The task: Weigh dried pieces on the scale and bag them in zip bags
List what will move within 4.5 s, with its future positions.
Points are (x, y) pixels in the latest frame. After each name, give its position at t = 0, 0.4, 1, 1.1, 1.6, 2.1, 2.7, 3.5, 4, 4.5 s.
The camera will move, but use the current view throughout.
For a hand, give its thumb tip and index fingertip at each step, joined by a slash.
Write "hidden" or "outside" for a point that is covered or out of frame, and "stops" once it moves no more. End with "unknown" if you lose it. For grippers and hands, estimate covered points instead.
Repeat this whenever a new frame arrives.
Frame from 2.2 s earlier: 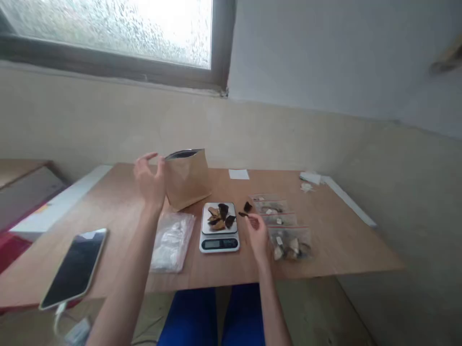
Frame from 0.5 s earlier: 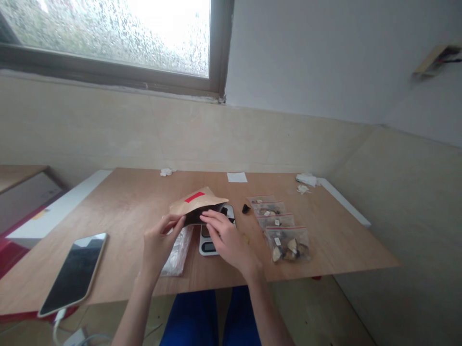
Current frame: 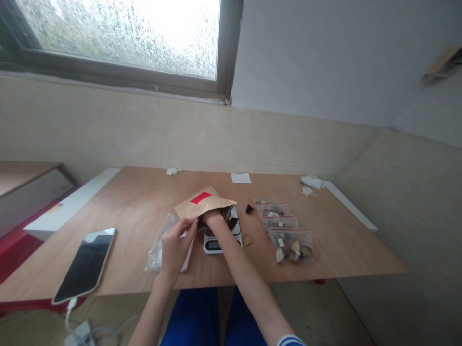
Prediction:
brown kraft paper pouch: (204, 205) (203, 205) (197, 189) (196, 188) (194, 181) stops
clear zip bag with red seal: (167, 242) (167, 242) (167, 242) (167, 242) (167, 242) (180, 238) (180, 234) (181, 234) (180, 232) (193, 228)
flat tan dried slice: (248, 239) (248, 239) (248, 239) (248, 239) (248, 239) (248, 239) (251, 236) (228, 229) stops
small brown dried piece: hidden hidden (242, 208) (240, 209) (231, 209) stops
left hand: (197, 224)/(198, 224) (193, 220)/(192, 222) (166, 179)/(166, 178) (166, 180)/(161, 177) (186, 230)/(187, 229) (192, 246)/(186, 241) (185, 240)/(181, 244) (188, 239)/(184, 244) (187, 239)/(182, 250) (193, 240)/(192, 246)

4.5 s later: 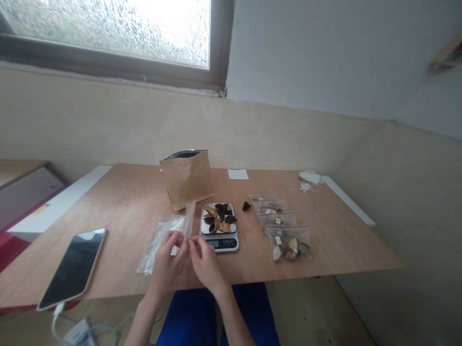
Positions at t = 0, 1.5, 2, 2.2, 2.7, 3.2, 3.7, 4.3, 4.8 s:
clear zip bag with red seal: (185, 229) (195, 214) (197, 215) (198, 215) (195, 216) (190, 216) (193, 217) (197, 219) (193, 219)
handful of brown dried pieces: (219, 218) (219, 218) (230, 223) (230, 212) (224, 211) (219, 222) (224, 219) (207, 210) (191, 221)
left hand: (187, 240)/(185, 246) (192, 210)/(190, 219) (195, 213)/(195, 218) (198, 215)/(200, 214) (190, 218)/(193, 219) (186, 218)/(190, 220) (188, 218)/(190, 224) (194, 220)/(196, 221) (187, 219)/(188, 226)
right hand: (190, 241)/(184, 243) (223, 227)/(226, 215) (228, 223)/(227, 220) (223, 210)/(222, 213) (220, 206)/(219, 205) (216, 221)/(220, 214) (223, 214)/(222, 218) (204, 202)/(205, 199) (222, 211)/(216, 205)

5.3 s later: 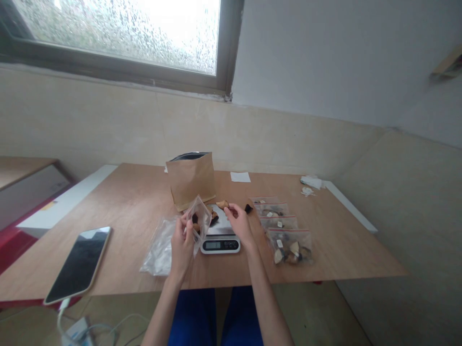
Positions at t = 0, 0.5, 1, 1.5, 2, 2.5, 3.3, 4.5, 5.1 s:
clear zip bag with red seal: (199, 219) (200, 221) (195, 221) (191, 221) (193, 222) (199, 224) (202, 224) (219, 238) (220, 237)
few tan and dark dried pieces: (226, 207) (212, 214) (194, 227) (192, 228) (194, 228) hidden hidden hidden hidden
few dark and orange dried pieces: (214, 217) (214, 217) (214, 217) (210, 218) (220, 208) (207, 209) hidden hidden hidden
left hand: (191, 220)/(194, 223) (194, 223)/(197, 222) (184, 221)/(186, 226) (181, 221)/(182, 228) (184, 221)/(185, 229) (190, 221)/(192, 228) (191, 223)/(201, 224) (193, 221)/(197, 221) (194, 221)/(197, 224)
right hand: (226, 208)/(223, 208) (206, 216)/(204, 208) (219, 204)/(213, 199) (204, 218)/(202, 211) (216, 207)/(214, 203) (198, 214)/(197, 201) (198, 243)/(205, 219) (253, 219)/(242, 220) (251, 220)/(242, 224)

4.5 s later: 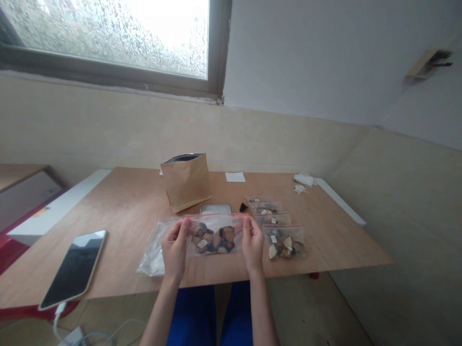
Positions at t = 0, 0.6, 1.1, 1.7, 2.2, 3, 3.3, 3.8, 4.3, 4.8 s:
left hand: (188, 221)/(193, 220) (189, 220)/(193, 224) (197, 222)/(199, 222) (199, 224)/(205, 224) (201, 230)/(203, 227) (205, 230)/(207, 232) (209, 230)/(210, 234) (211, 232)/(212, 235) (209, 232)/(210, 235) (213, 232)/(214, 233)
right hand: (247, 216)/(236, 218) (245, 217)/(236, 221) (238, 219)/(231, 221) (237, 221)/(232, 224) (234, 223)/(232, 225) (226, 230)/(227, 233) (232, 230)/(233, 234) (222, 230)/(222, 232) (224, 230)/(220, 231) (220, 231)/(217, 233)

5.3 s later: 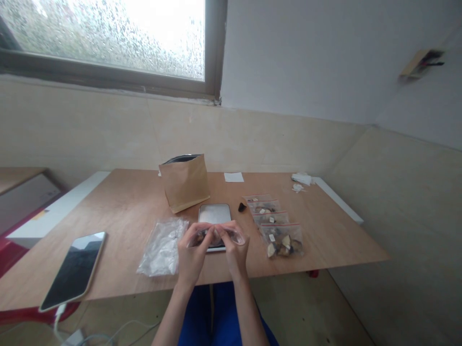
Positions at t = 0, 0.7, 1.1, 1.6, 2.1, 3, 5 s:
brown kraft paper pouch: (185, 183) (185, 183) (185, 183) (185, 183) (185, 183) (185, 183) (193, 203)
clear zip bag with red seal: (217, 235) (216, 234) (199, 230) (224, 204) (249, 204) stops
small black dried piece: (242, 207) (242, 207) (240, 208) (252, 201) (287, 224) (229, 209) hidden
left hand: (213, 230)/(212, 229) (215, 226)/(215, 227) (184, 216)/(192, 223) (210, 187)/(210, 199) (245, 199)/(240, 193) (205, 176)/(209, 168) (189, 217)/(191, 215)
right hand: (219, 226)/(217, 231) (219, 222)/(216, 226) (239, 209)/(234, 203) (251, 203)/(248, 198) (285, 224)/(288, 222) (228, 210)/(225, 207) (186, 207)/(181, 202)

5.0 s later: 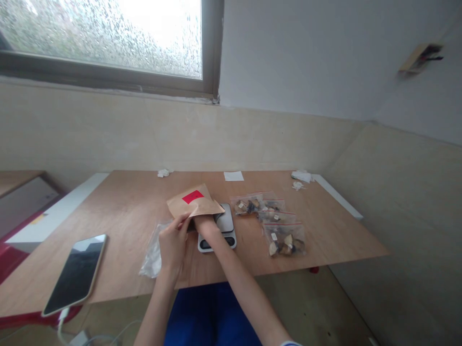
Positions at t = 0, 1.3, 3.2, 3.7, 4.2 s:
tan and dark dried slice: hidden hidden (192, 220) (208, 223) (222, 225)
left hand: (190, 218)/(192, 216) (180, 209)/(181, 209) (183, 214)/(185, 212) (177, 208)/(178, 208) (179, 210)/(179, 209)
right hand: (187, 207)/(182, 202) (228, 218)/(222, 211) (196, 222)/(185, 220) (215, 227)/(207, 228) (228, 226)/(219, 223)

